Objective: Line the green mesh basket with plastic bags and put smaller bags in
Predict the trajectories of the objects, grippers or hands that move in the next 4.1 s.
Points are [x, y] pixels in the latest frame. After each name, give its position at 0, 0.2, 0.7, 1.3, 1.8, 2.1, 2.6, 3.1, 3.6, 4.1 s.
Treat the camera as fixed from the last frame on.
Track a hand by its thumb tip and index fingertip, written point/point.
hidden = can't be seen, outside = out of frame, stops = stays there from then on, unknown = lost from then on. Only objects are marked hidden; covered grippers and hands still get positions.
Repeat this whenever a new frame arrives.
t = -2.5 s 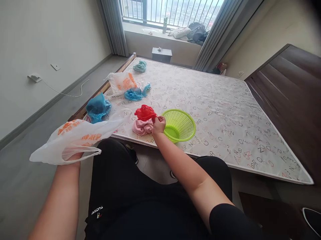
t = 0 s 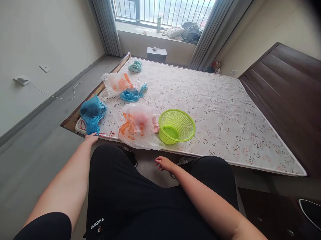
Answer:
blue bag with red drawstring: [93, 114] [93, 113] [120, 140] [149, 151] [151, 153] [159, 160] [169, 176] [177, 175] [174, 179] [171, 175]
right hand: [156, 162]/[155, 162] [156, 161]/[156, 161] [155, 148]/[155, 150] [158, 153]/[158, 151] [169, 149]/[169, 150] [169, 159]/[167, 159] [165, 161]/[162, 157] [170, 153]/[170, 155] [165, 157]/[166, 157] [170, 157]/[172, 158]

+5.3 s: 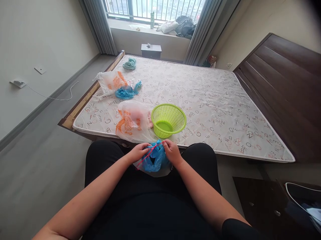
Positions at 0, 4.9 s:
blue bag with red drawstring: [153, 158] [132, 131]
small black plastic bag: [152, 160] [141, 116]
right hand: [164, 141]/[164, 147] [153, 127]/[155, 120]

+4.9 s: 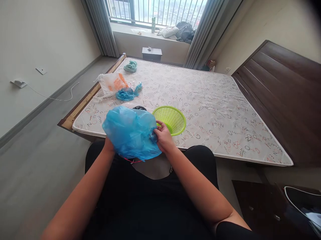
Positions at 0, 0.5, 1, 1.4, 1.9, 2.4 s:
blue bag with red drawstring: [132, 133] [141, 147] [140, 142] [154, 157] [154, 160] [159, 140]
right hand: [153, 129]/[156, 121] [156, 157]/[164, 145] [154, 158]/[152, 155] [157, 149]/[158, 148] [165, 148]/[166, 150] [198, 132]/[196, 132]

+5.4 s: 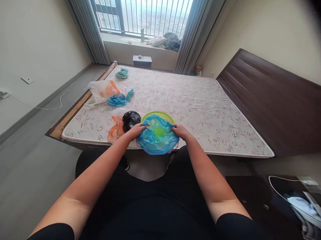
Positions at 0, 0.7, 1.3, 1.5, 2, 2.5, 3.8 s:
blue bag with red drawstring: [157, 135] [158, 132] [157, 139] [157, 142] [156, 145] [156, 146] [158, 137]
green mesh basket: [158, 125] [158, 125] [154, 134] [154, 138] [153, 140] [153, 142] [153, 133]
left hand: [149, 128]/[148, 126] [143, 128]/[142, 127] [140, 131]/[139, 129] [140, 133]/[141, 133] [139, 133]/[139, 136] [141, 133]/[139, 137] [147, 139]/[144, 140]
right hand: [170, 129]/[170, 129] [175, 128]/[177, 127] [175, 130]/[175, 129] [174, 130]/[174, 130] [170, 130]/[169, 129] [166, 130]/[166, 132] [175, 136]/[176, 134]

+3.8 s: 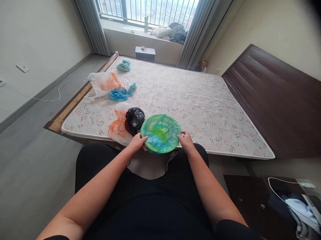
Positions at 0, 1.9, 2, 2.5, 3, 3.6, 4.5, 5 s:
blue bag with red drawstring: [161, 135] [164, 140] [165, 140] [167, 142] [165, 138] [168, 148] [168, 149] [165, 145]
green mesh basket: [161, 133] [165, 139] [165, 139] [167, 142] [166, 138] [168, 147] [167, 148] [166, 145]
left hand: [150, 137]/[146, 137] [153, 142]/[149, 144] [153, 141]/[149, 144] [154, 143]/[150, 143] [153, 142]/[149, 142] [155, 152]/[153, 149] [152, 156]/[152, 152] [153, 151]/[152, 147]
right hand: [178, 135]/[180, 132] [159, 135]/[161, 136] [154, 140]/[155, 139] unknown

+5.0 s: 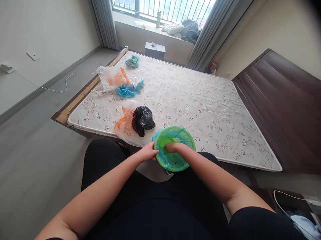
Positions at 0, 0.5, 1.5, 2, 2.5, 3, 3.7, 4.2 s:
blue bag with red drawstring: [174, 148] [174, 143] [180, 135] [169, 130] [161, 125] [173, 129] stops
green mesh basket: [175, 148] [174, 143] [180, 133] [169, 129] [161, 124] [173, 127] stops
small black plastic bag: [143, 120] [143, 120] [144, 120] [142, 119] [136, 114] [141, 117] [137, 120] [148, 153]
left hand: [161, 153]/[159, 148] [161, 143]/[155, 142] [142, 130]/[141, 126] [143, 133]/[139, 122] [139, 130]/[135, 121] [143, 131]/[142, 122] [127, 125]/[128, 124] [146, 143]/[149, 147]

